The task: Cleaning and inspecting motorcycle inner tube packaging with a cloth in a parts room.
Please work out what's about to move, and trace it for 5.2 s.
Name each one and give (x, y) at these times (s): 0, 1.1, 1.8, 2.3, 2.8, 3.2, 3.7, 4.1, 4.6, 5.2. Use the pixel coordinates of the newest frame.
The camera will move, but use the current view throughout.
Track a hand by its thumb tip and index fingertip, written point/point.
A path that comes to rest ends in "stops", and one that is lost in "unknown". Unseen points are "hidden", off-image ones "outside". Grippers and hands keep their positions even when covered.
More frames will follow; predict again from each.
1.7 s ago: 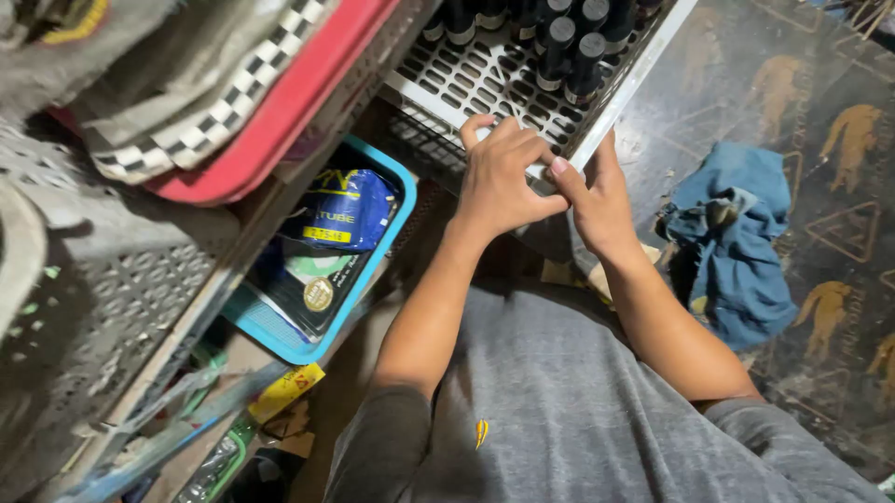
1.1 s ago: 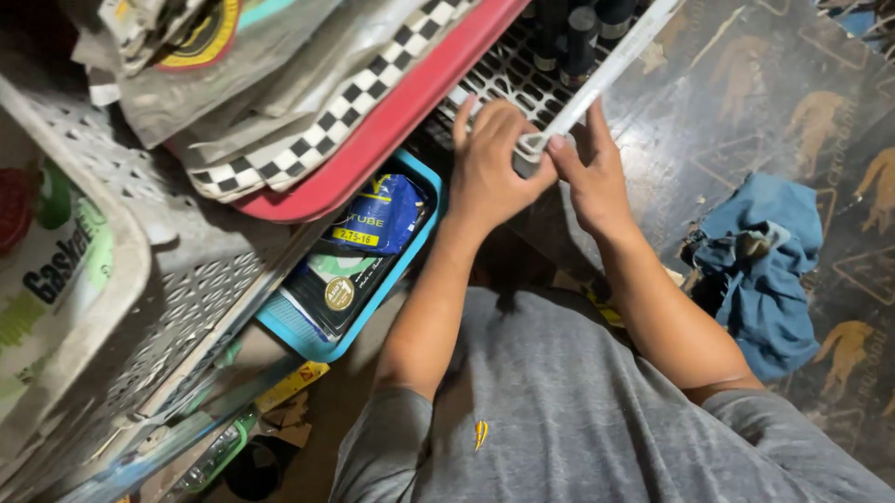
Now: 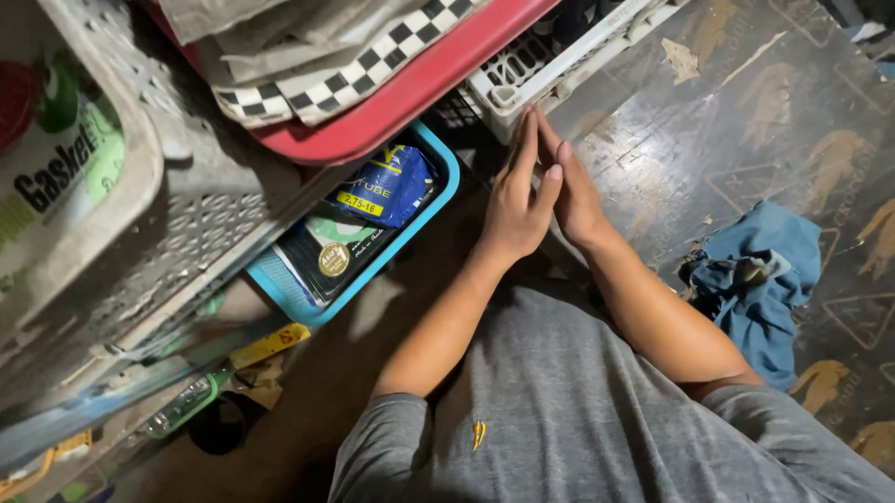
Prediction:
light blue plastic basket: (357, 224) (357, 224) (357, 224) (357, 224) (357, 224) (245, 239) (252, 225) (268, 203) (276, 203) (276, 221)
left hand: (561, 168)/(536, 113) (541, 169)/(512, 125) (490, 209)/(457, 169) (352, 257)/(340, 243) (281, 266)/(310, 253) (282, 269)/(285, 269) (288, 269)/(297, 273) (271, 285)/(268, 266) (295, 276)/(279, 269) (295, 309)/(276, 300)
right hand: (564, 147)/(537, 110) (532, 152)/(507, 121) (480, 189)/(456, 163) (373, 236)/(372, 206) (317, 220)/(330, 216) (286, 248)/(300, 250) (317, 228)/(328, 232) (371, 151)/(357, 146) (360, 172)/(366, 171) (397, 187)/(390, 178)

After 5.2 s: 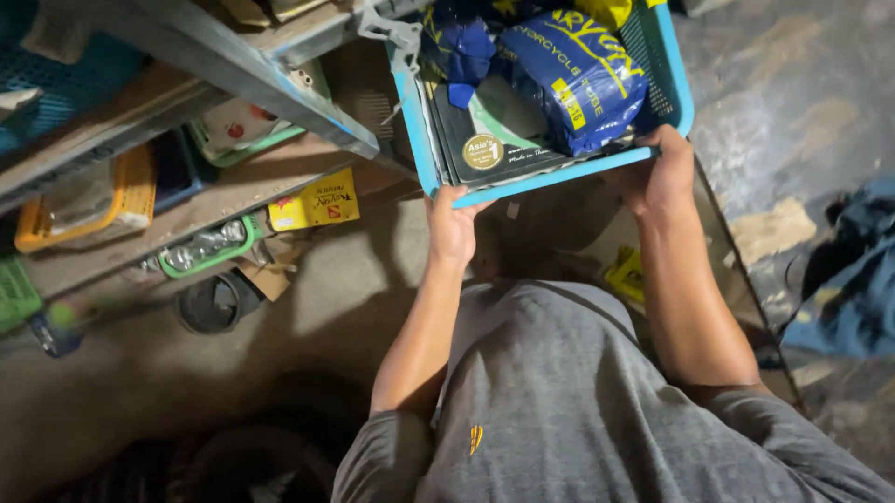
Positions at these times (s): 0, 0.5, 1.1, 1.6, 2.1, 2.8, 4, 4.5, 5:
light blue plastic basket: (538, 91) (531, 102) (689, 276) (669, 449) outside outside outside stops
blue-gray cloth: (853, 279) (853, 279) (853, 279) (853, 279) (853, 279) (853, 279) outside (785, 475) (804, 462)
left hand: (466, 182)/(452, 161) (460, 199)/(446, 175) (586, 267)/(592, 238) (610, 405)/(627, 382) outside outside (782, 495)/(783, 495) (793, 450)/(790, 449) (815, 430)/(811, 442)
right hand: (646, 141)/(638, 128) (652, 157)/(634, 146) (739, 412)/(748, 382) outside outside outside outside (753, 486)/(779, 472) (821, 486)/(837, 465)

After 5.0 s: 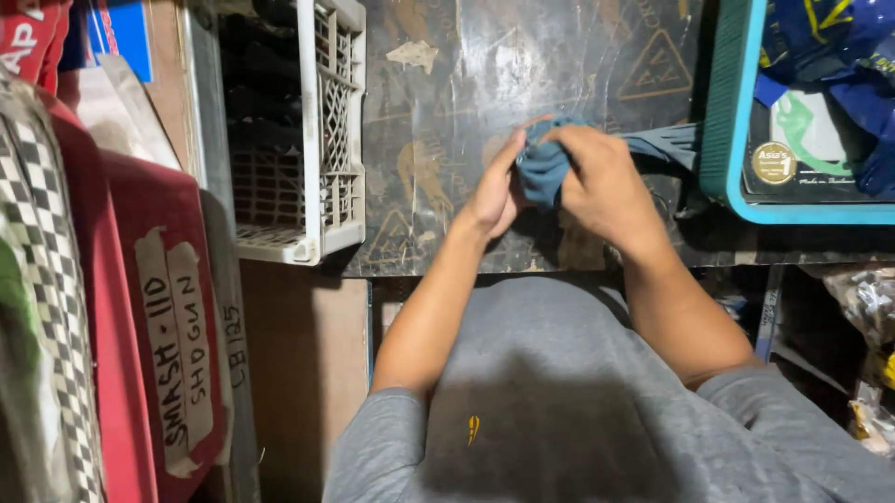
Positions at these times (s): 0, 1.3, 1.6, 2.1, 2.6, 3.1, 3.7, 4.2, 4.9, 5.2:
blue-gray cloth: (548, 161) (588, 172) (553, 144) (452, 176) (432, 172) (427, 146) (413, 144) (432, 157) (464, 163) (469, 156)
left hand: (524, 130)/(551, 117) (656, 148)/(641, 147) (609, 122)/(591, 117) (433, 172)/(421, 163) (392, 173)/(364, 135) (427, 171)/(367, 142) (442, 156)/(381, 141) (429, 160)/(381, 149) (419, 169)/(371, 172) (435, 162)/(375, 176)
right hand: (565, 157)/(536, 144) (661, 146)/(713, 91) (596, 132)/(582, 105) (445, 208)/(420, 162) (401, 210)/(371, 145) (410, 153)/(371, 117) (414, 146)/(376, 131) (411, 156)/(384, 138) (425, 87)/(397, 38) (408, 103)/(380, 64)

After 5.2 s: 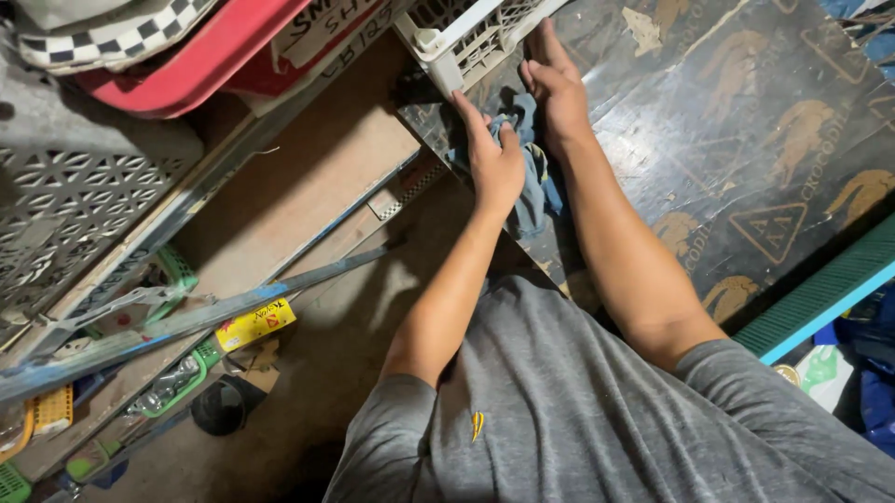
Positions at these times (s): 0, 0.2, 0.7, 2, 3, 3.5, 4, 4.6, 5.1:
blue-gray cloth: (523, 161) (519, 166) (525, 166) (817, 483) (766, 436) (683, 279) (836, 278) (828, 215) (805, 198)
blue and yellow inner tube package: (866, 418) (866, 418) (866, 418) outside (856, 326) (741, 149) (711, 160) (684, 193) (713, 195)
left hand: (507, 132)/(456, 95) (507, 129)/(458, 91) (502, 134)/(480, 86) outside (887, 361)/(875, 333) (754, 145)/(747, 151) (726, 178)/(719, 140) (736, 169)/(743, 151) (722, 249)/(769, 158)
right hand: (533, 70)/(542, 21) (520, 70)/(536, 18) (521, 82)/(529, 43) outside (817, 374)/outside (655, 294)/(705, 271) (884, 301)/outside (750, 180)/(789, 152) (802, 217)/(786, 212)

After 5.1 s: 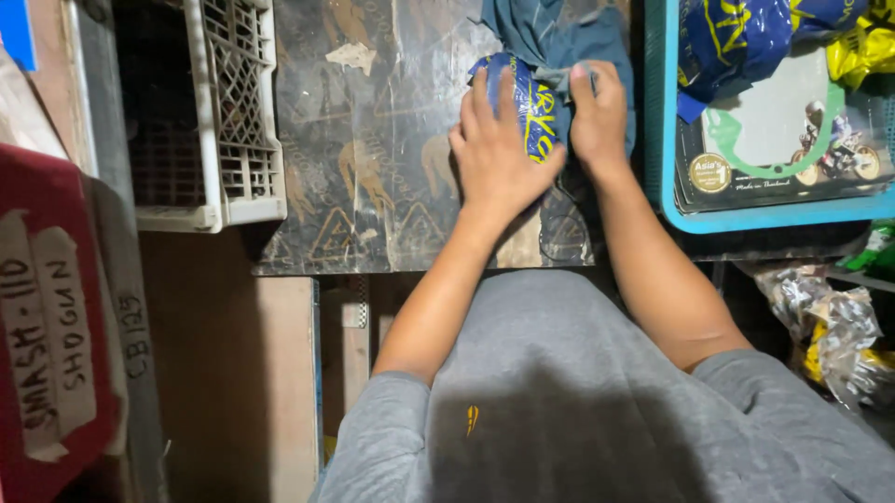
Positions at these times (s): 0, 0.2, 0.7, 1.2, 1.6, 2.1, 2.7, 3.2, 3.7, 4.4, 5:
blue-gray cloth: (566, 56) (571, 62) (541, 54) (544, 61) (540, 56) (551, 64) (550, 59) (550, 63) (546, 68) (555, 71) (557, 73)
blue and yellow inner tube package: (520, 109) (520, 108) (510, 123) (499, 136) (507, 115) (513, 112) (510, 109) (513, 112) (519, 115) stops
left hand: (557, 147)/(503, 72) (535, 151)/(504, 70) (541, 177)/(490, 87) (510, 165)/(489, 87) (526, 139)/(500, 62) (536, 134)/(508, 65) (529, 116)/(508, 61) (522, 129)/(508, 67) (543, 126)/(512, 73) (546, 139)/(517, 79) (546, 132)/(538, 89)
right hand: (578, 72)/(571, 73) (612, 63)/(607, 51) (540, 85)/(544, 65) (524, 129)/(515, 113) (534, 114)/(517, 98) (548, 116)/(530, 101) (532, 106)/(530, 97) (539, 136)/(521, 126) (550, 112)/(549, 97) (558, 85)/(565, 81) (545, 89)/(564, 64)

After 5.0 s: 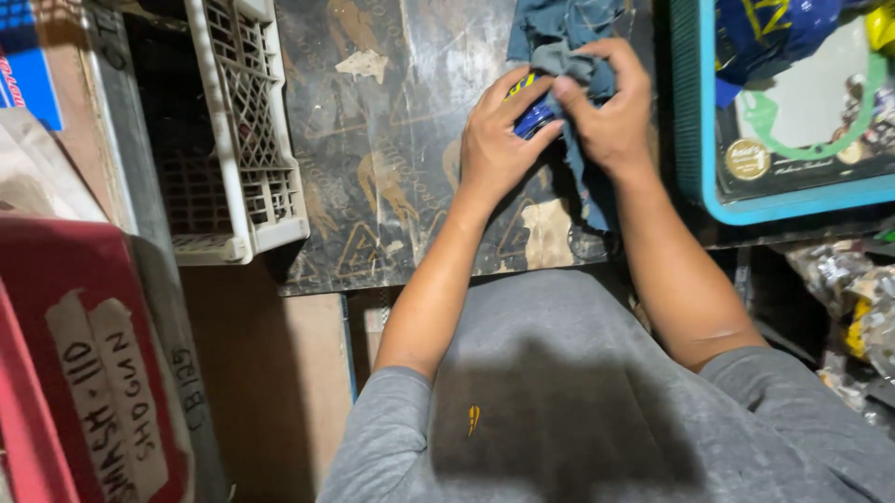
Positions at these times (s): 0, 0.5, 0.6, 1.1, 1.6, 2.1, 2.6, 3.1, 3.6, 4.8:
blue-gray cloth: (571, 67) (572, 49) (571, 47) (590, 47) (599, 50) (605, 55) (602, 63) (583, 60) (599, 64) (621, 74)
blue and yellow inner tube package: (531, 109) (546, 101) (550, 94) (579, 101) (585, 105) (592, 105) (547, 150) (539, 134) (540, 133) (514, 97)
left hand: (556, 129)/(549, 83) (562, 116)/(551, 94) (569, 110)/(555, 87) (571, 109)/(566, 97) (594, 109)/(568, 96) (607, 128)/(572, 69) (526, 97)/(516, 94) (545, 204)/(517, 94) (521, 190)/(512, 105) (452, 128)/(465, 149)
right hand: (558, 84)/(579, 58) (600, 88)/(598, 43) (591, 79)/(601, 45) (627, 71)/(629, 60) (605, 106)/(618, 85) (630, 100)/(669, 76) (573, 137)/(574, 98) (565, 115)/(583, 56) (607, 114)/(607, 74) (618, 98)/(601, 48)

